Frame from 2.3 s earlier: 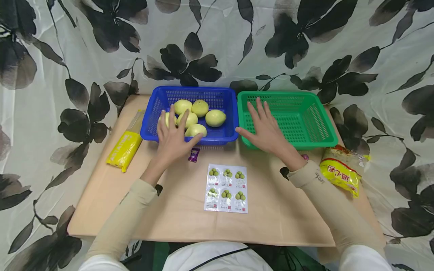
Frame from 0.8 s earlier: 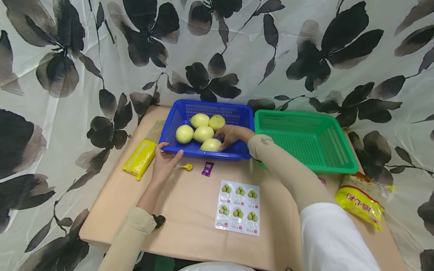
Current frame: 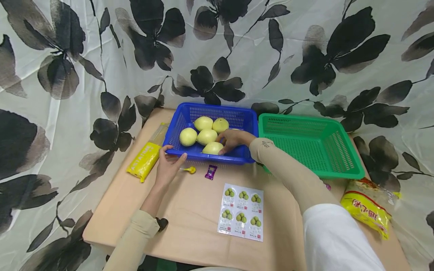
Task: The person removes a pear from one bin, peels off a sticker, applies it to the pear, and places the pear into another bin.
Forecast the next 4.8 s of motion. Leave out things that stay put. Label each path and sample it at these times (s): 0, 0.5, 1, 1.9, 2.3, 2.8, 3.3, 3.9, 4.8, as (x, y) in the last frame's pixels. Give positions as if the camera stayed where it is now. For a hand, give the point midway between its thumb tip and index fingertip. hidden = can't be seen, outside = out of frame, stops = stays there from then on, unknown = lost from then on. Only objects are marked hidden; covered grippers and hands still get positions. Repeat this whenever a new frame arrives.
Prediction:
yellow-green pear: (214, 149) (213, 149) (217, 141) (251, 169) (254, 183) (255, 179) (256, 177) (259, 175) (260, 174)
left hand: (176, 150) (176, 150) (177, 151) (177, 150) (178, 150) (177, 150) (178, 150) (211, 163) (226, 187)
right hand: (216, 148) (216, 149) (220, 141) (255, 171) (260, 184) (260, 180) (262, 178) (265, 178) (241, 194)

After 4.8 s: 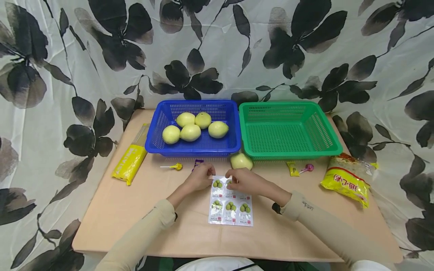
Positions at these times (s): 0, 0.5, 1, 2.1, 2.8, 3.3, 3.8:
white sticker with pear picture: (217, 187) (216, 187) (216, 187) (235, 173) (243, 162) stops
white sticker backing sheet: (231, 200) (231, 201) (230, 201) (233, 212) stops
left hand: (211, 180) (211, 180) (212, 182) (215, 197) (237, 163) stops
right hand: (226, 185) (217, 183) (217, 181) (244, 174) (251, 167) stops

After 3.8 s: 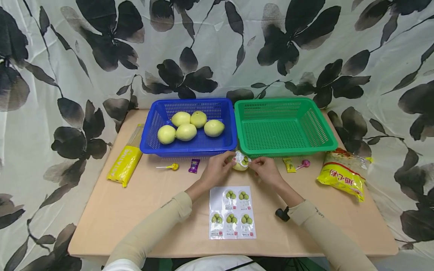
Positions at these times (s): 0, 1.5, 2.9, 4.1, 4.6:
yellow-green pear: (240, 162) (239, 162) (264, 166) (255, 127) (256, 137)
white sticker with pear picture: (242, 160) (240, 159) (268, 166) (257, 125) (257, 135)
left hand: (235, 159) (234, 161) (248, 151) stops
right hand: (249, 165) (244, 163) (271, 166) (259, 127) (260, 136)

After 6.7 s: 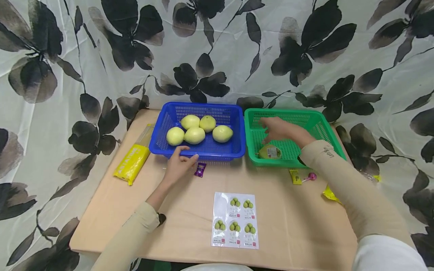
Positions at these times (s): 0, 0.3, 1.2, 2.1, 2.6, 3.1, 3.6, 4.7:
yellow-green pear: (222, 134) (222, 134) (222, 134) (214, 137) (212, 140) (211, 139) (222, 146) (243, 179)
left hand: (192, 152) (168, 150) stops
right hand: (259, 133) (237, 124) (225, 133) (215, 137) (213, 141) (212, 137) (225, 146) (247, 180)

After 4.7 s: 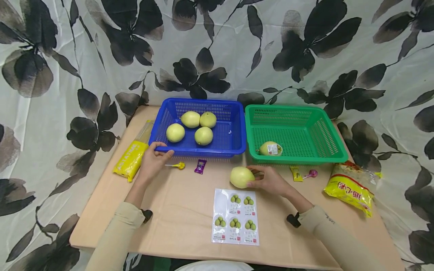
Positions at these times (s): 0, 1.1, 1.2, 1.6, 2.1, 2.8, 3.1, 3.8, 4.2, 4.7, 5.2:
white sticker with pear picture: (235, 203) (235, 203) (235, 203) (235, 203) (235, 203) (236, 204) (243, 201) (243, 173) stops
left hand: (167, 148) (210, 177) (215, 185) (217, 196) (218, 197) (220, 203) (220, 203) (234, 173) stops
right hand: (246, 178) (246, 176) (246, 176) (251, 185) (236, 201) (238, 202) (245, 195) (250, 173) stops

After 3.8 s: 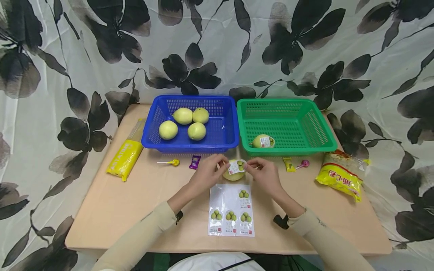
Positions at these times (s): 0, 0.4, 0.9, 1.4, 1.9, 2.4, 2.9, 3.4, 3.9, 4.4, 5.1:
yellow-green pear: (234, 171) (234, 171) (234, 170) (234, 170) (234, 170) (234, 170) (235, 170) (235, 172) (252, 170) (277, 155) (284, 131)
white sticker with pear picture: (237, 167) (236, 167) (237, 167) (237, 167) (237, 168) (237, 167) (237, 167) (237, 169) (256, 168) (281, 152) (284, 127)
left hand: (227, 167) (228, 170) (229, 170) (229, 170) (229, 170) (229, 170) (230, 170) (232, 161) (245, 149) (254, 152) (254, 153)
right hand: (244, 166) (243, 168) (243, 168) (244, 169) (245, 168) (242, 169) (241, 170) (238, 171) (257, 171) (284, 155) (288, 129)

